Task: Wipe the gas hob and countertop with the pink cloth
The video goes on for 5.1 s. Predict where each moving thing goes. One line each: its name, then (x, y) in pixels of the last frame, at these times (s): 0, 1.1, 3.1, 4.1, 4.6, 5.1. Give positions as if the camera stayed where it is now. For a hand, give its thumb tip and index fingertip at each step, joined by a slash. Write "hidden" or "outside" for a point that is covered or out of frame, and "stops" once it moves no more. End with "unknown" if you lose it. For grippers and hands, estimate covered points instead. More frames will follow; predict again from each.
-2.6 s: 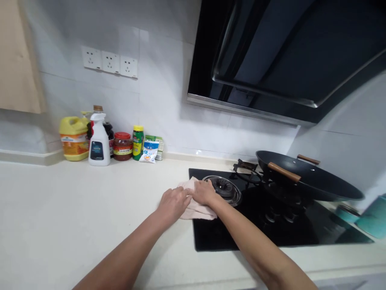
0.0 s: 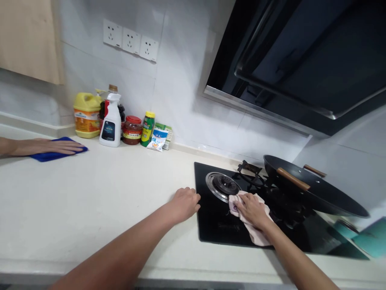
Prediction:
pink cloth: (250, 216) (246, 194) hidden (227, 211) (247, 220) (250, 202)
left hand: (199, 203)/(196, 206) (199, 203)/(195, 211) (195, 187)/(192, 192) (194, 190)/(192, 192) (196, 194)/(194, 199) (199, 198)/(196, 202)
right hand: (238, 201)/(238, 199) (239, 182)/(236, 180) unknown

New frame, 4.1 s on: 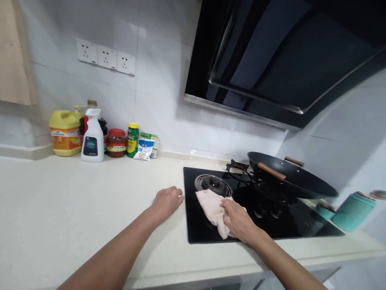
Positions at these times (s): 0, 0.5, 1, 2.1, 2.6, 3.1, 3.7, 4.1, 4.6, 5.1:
pink cloth: (216, 211) (235, 217) (239, 200) (227, 180) (203, 171) (184, 175) (188, 237) (193, 258) (230, 234) (245, 233)
left hand: (182, 195)/(181, 198) (184, 199)/(183, 204) (187, 203)/(185, 207) (187, 208)/(186, 210) (188, 209)/(184, 215) (178, 182)/(179, 181) (172, 182)/(171, 188) (173, 182)/(172, 189) (175, 185)/(175, 191) (177, 187)/(176, 193)
right hand: (227, 216)/(218, 208) (225, 213)/(226, 210) (236, 193)/(236, 191) (217, 173)/(219, 172) (193, 167)/(195, 165) (177, 179)/(176, 177) (186, 249)/(176, 243) (195, 262)/(188, 254) (235, 219)/(230, 214) (250, 217)/(246, 205)

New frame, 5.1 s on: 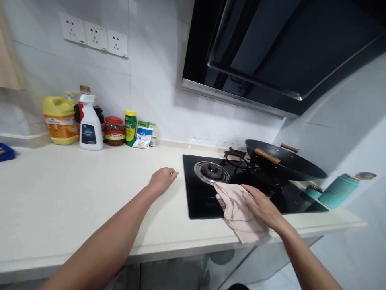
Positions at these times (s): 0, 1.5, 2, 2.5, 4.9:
pink cloth: (240, 211) hidden (229, 170) hidden (235, 174)
left hand: (177, 172)/(176, 178) (182, 177)/(180, 181) (184, 178)/(182, 184) (182, 182)/(178, 188) (122, 218)/(119, 210)

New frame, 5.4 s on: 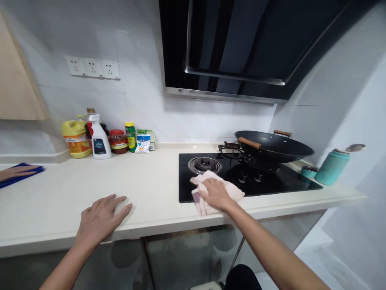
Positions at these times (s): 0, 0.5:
pink cloth: (212, 193) (174, 216)
right hand: (199, 190)/(200, 183) (154, 234)/(157, 217)

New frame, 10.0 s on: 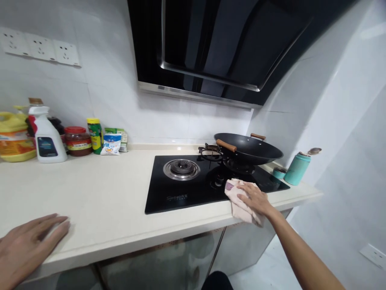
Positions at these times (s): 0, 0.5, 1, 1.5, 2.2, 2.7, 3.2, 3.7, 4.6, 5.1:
pink cloth: (242, 201) (258, 199) (152, 227) (116, 248) (132, 242) (40, 269) outside outside (91, 180) (135, 164)
right hand: (239, 195)/(237, 187) (258, 192)/(260, 189) (152, 230)/(158, 219) (131, 229)/(132, 213) (187, 201)/(184, 196) (193, 208)/(193, 206) stops

